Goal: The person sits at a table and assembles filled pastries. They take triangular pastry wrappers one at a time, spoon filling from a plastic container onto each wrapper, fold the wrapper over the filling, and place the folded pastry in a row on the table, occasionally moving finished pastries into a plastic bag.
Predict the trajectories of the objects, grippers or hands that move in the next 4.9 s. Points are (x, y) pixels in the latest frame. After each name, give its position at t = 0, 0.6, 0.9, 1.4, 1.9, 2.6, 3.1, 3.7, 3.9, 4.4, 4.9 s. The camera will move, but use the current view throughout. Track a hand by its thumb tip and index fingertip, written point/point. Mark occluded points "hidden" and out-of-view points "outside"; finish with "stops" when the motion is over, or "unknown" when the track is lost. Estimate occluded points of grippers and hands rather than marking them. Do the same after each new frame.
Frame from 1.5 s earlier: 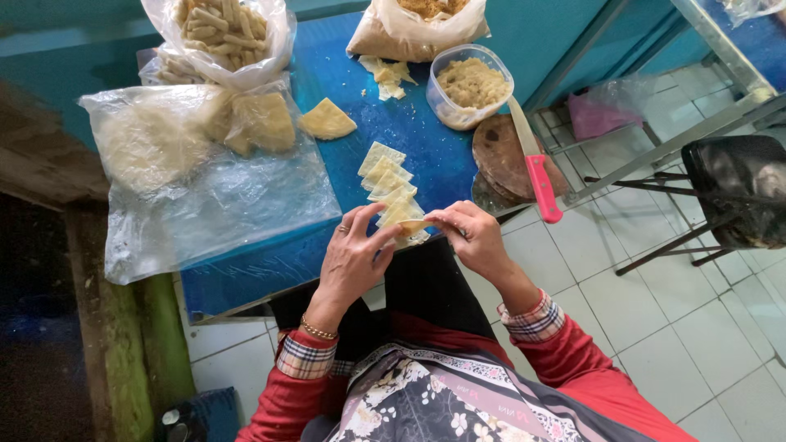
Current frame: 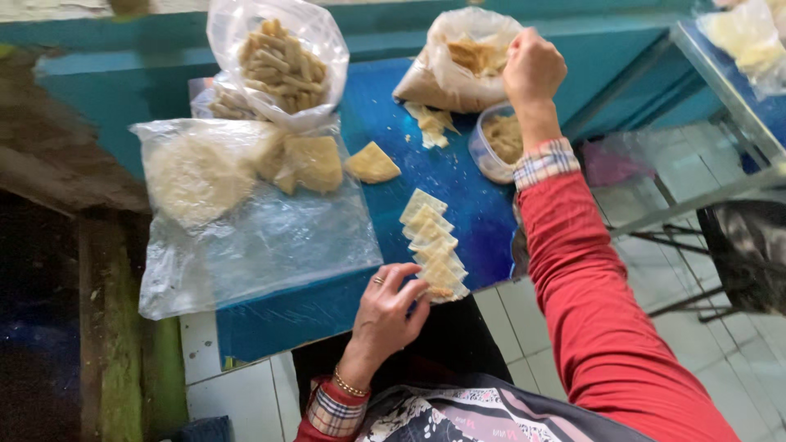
triangular pastry wrapper: (443, 284) (443, 284) (431, 280) (435, 278) (436, 281) (433, 277) stops
left hand: (426, 297)/(424, 285) (405, 287)/(399, 281) (402, 286)/(397, 284) (407, 287)/(401, 287) (421, 293)/(416, 284) (418, 291)/(422, 288) (417, 274)/(411, 261) (419, 277)/(418, 273) (415, 269)/(413, 268) stops
right hand: (513, 44)/(518, 43) (464, 276)/(470, 268) (450, 286)/(455, 280) (451, 290)/(460, 277) (444, 292)/(452, 276) (436, 290)/(433, 281) (433, 281)/(431, 274) (426, 271)/(431, 267) stops

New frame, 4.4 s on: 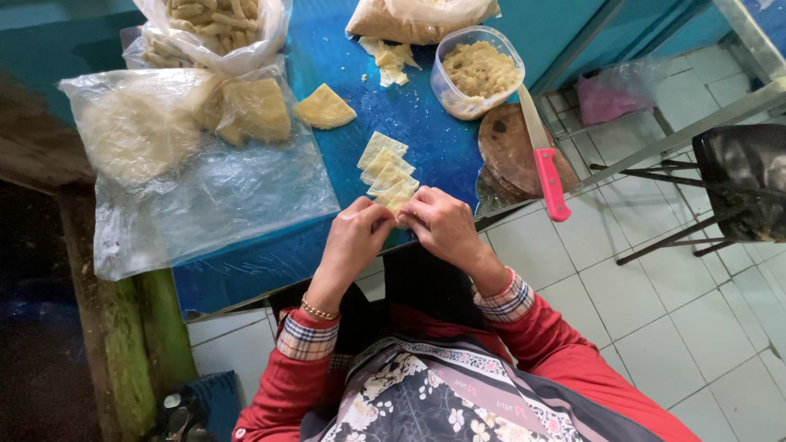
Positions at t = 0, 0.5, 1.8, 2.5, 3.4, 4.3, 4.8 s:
small spoon: hidden hidden hidden outside outside outside (422, 198)
triangular pastry wrapper: (398, 220) (398, 220) (400, 208) (370, 137) hidden hidden hidden
left hand: (392, 218)/(389, 217) (395, 217)/(387, 214) (394, 203)/(390, 200) (376, 190)/(381, 191) (400, 218)/(394, 219) (385, 204)/(386, 199) (395, 217)/(402, 198)
right hand: (400, 219)/(405, 215) (402, 216)/(404, 210) (407, 209)/(403, 198) (381, 140)/(388, 137) outside outside/(472, 12) (441, 191)/(440, 191)

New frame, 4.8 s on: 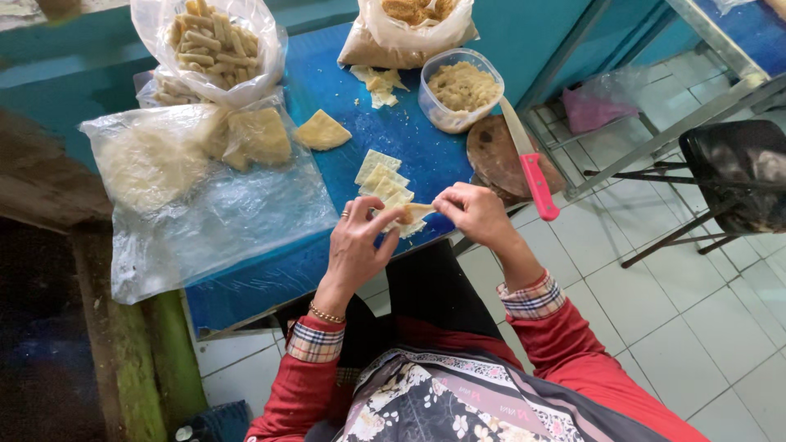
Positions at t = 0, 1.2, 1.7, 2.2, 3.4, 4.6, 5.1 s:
small spoon: (419, 210) (427, 204) (438, 10) hidden (421, 19) stops
left hand: (395, 230)/(400, 212) (387, 236)/(389, 226) (390, 239)/(381, 239) (392, 239)/(383, 239) (393, 244)/(392, 227) (399, 236)/(391, 231) (394, 231)/(387, 224)
right hand: (437, 203)/(437, 203) (450, 198)/(450, 200) outside/(472, 10) outside (415, 240)/(414, 225) (403, 225)/(406, 222) (413, 235)/(403, 229)

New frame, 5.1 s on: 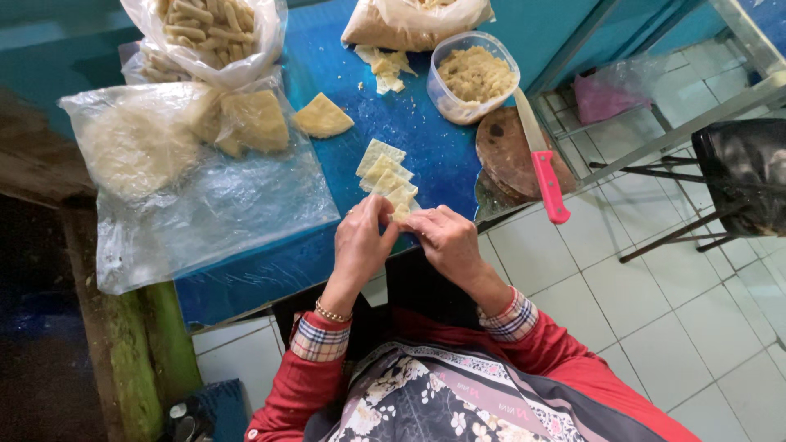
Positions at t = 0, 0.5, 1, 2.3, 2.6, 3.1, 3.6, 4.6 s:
triangular pastry wrapper: (399, 217) (402, 225) (403, 230) (401, 221) (326, 88) hidden hidden hidden
plastic bag of brown filling: (415, 22) (415, 22) (415, 22) (415, 22) (415, 22) (415, 22) (415, 22) outside
left hand: (394, 222)/(387, 215) (399, 238)/(397, 235) (398, 235)/(393, 235) (392, 224)/(391, 219) (399, 230)/(396, 214) (409, 231)/(403, 222) (404, 230)/(399, 224) (395, 218)/(389, 217)
right hand: (414, 227)/(403, 222) (407, 230)/(410, 226) (408, 240)/(410, 233) (408, 233)/(408, 222) (340, 90)/(337, 79) outside (446, 15)/outside outside

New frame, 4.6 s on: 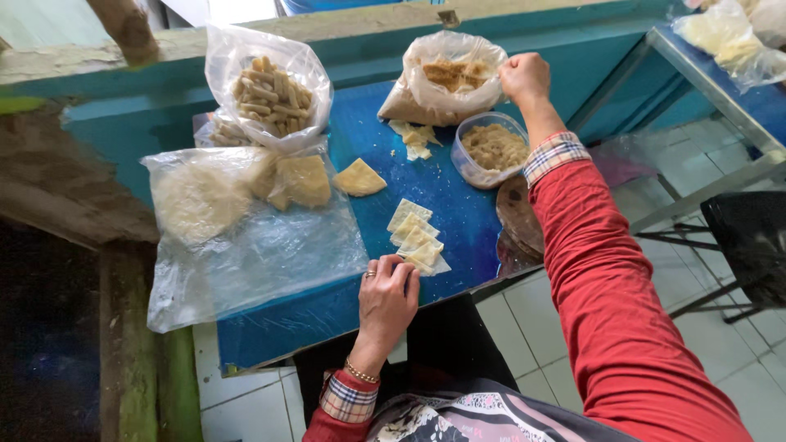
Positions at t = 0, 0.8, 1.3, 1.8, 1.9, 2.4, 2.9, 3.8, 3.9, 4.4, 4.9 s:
small spoon: hidden hidden (459, 82) (437, 248) (435, 255) (437, 256) (454, 213) (462, 86) stops
left hand: (417, 272)/(412, 270) (419, 275)/(414, 276) (419, 275)/(414, 273) (407, 267)/(408, 252) (411, 267)/(416, 250) (414, 278)/(424, 259) (406, 273)/(401, 264) (407, 269)/(402, 269) (405, 267)/(401, 267) (404, 259)/(397, 260) (404, 275)/(397, 277)
right hand: (499, 62)/(501, 69) (451, 83)/(447, 83) (476, 79)/(476, 82) (453, 240)/(452, 237) (449, 246)/(448, 243) (455, 256)/(446, 246) (475, 214)/(470, 213) (450, 202)/(448, 205) (445, 258)/(450, 256) (435, 263)/(440, 263) (439, 276)/(443, 272)

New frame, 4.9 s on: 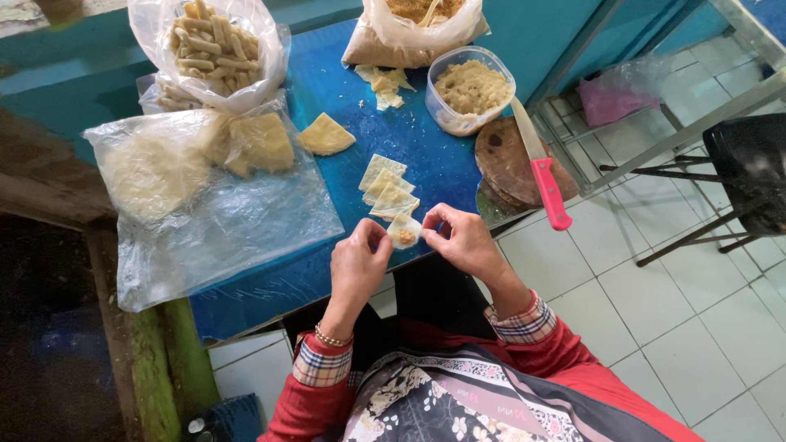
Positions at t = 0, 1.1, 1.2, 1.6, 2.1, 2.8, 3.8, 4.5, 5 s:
triangular pastry wrapper: (404, 232) (405, 231) (404, 232) (402, 229) (404, 233) (404, 233) (406, 242) (402, 234) (310, 61)
left hand: (388, 234)/(382, 236) (401, 247)/(399, 236) (401, 246)/(396, 235) (400, 251)/(398, 245) (394, 241)/(394, 240) (398, 246)/(394, 241) (405, 247)/(401, 245) (394, 235)/(398, 228) (379, 232)/(384, 222)
right hand: (424, 232)/(428, 228) (414, 252)/(413, 233) (413, 252)/(412, 234) (411, 251)/(405, 237) (406, 244)/(408, 239) (407, 246)/(407, 239) (410, 245)/(411, 238) (416, 249)/(408, 232) (318, 70)/(322, 65)

